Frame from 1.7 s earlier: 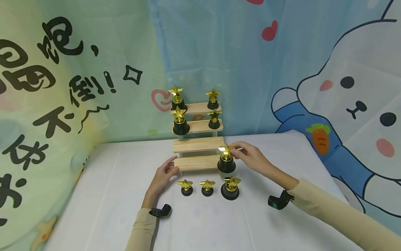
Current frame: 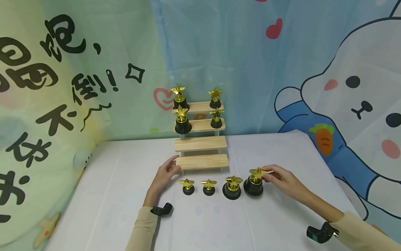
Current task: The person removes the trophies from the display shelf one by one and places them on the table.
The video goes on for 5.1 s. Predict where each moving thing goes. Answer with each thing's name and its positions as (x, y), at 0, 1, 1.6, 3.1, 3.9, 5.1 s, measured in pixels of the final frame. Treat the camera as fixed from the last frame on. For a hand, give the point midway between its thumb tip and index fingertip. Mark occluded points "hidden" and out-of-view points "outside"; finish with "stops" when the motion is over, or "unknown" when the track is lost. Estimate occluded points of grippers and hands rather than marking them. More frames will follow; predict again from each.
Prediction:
right hand: (267, 171) (271, 180) (271, 180) (274, 161) (250, 111) (226, 113)

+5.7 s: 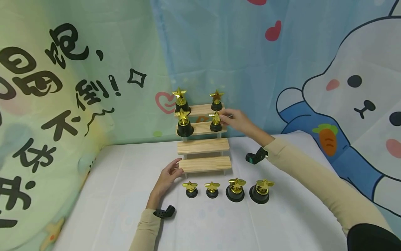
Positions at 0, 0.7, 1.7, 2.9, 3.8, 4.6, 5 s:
small gold star trophy: (216, 122) (208, 139) (191, 186) (190, 209) (192, 211) stops
right hand: (226, 116) (220, 132) (202, 176) (199, 202) (201, 204) (202, 206) (203, 196)

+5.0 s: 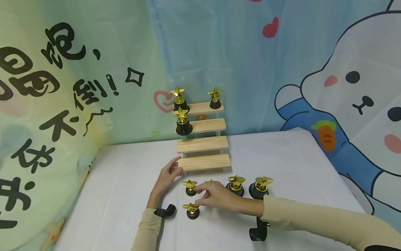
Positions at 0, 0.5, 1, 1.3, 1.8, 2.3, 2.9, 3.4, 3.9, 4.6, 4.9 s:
large gold star trophy: (183, 122) (183, 122) (183, 122) (183, 122) (183, 122) (183, 122) (183, 122) (186, 127) (191, 142) (202, 169) (205, 181)
right hand: (202, 194) (201, 171) (201, 133) (199, 115) (194, 109) (192, 111) (192, 112) (196, 117) (202, 129) (213, 154) (217, 165)

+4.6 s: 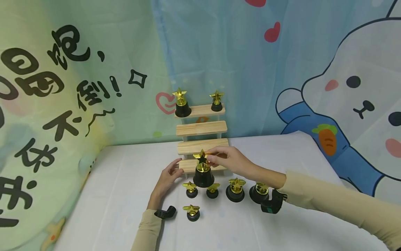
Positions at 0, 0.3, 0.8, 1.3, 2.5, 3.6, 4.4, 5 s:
large gold star trophy: (203, 171) (206, 182) (211, 198) (213, 209) stops
right hand: (214, 156) (218, 167) (222, 182) (223, 194) (224, 201) (226, 182) (229, 118) (229, 93)

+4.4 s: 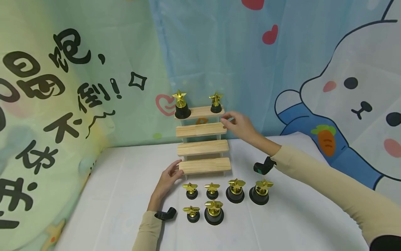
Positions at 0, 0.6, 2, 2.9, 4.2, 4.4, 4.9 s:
small gold star trophy: (216, 102) (216, 102) (215, 114) (228, 161) (239, 215) stops
right hand: (229, 119) (228, 94) (227, 107) (240, 151) (249, 205) (249, 205) (250, 209)

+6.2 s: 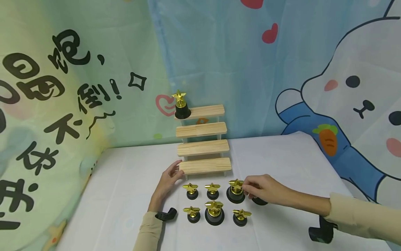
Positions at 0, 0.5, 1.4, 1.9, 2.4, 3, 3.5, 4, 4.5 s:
large gold star trophy: (182, 105) (182, 105) (182, 105) (181, 106) (182, 106) (183, 108) (204, 127) (227, 156) (253, 184)
right hand: (248, 187) (226, 139) (195, 93) (189, 93) (189, 95) (190, 97) (212, 114) (238, 142) (267, 168)

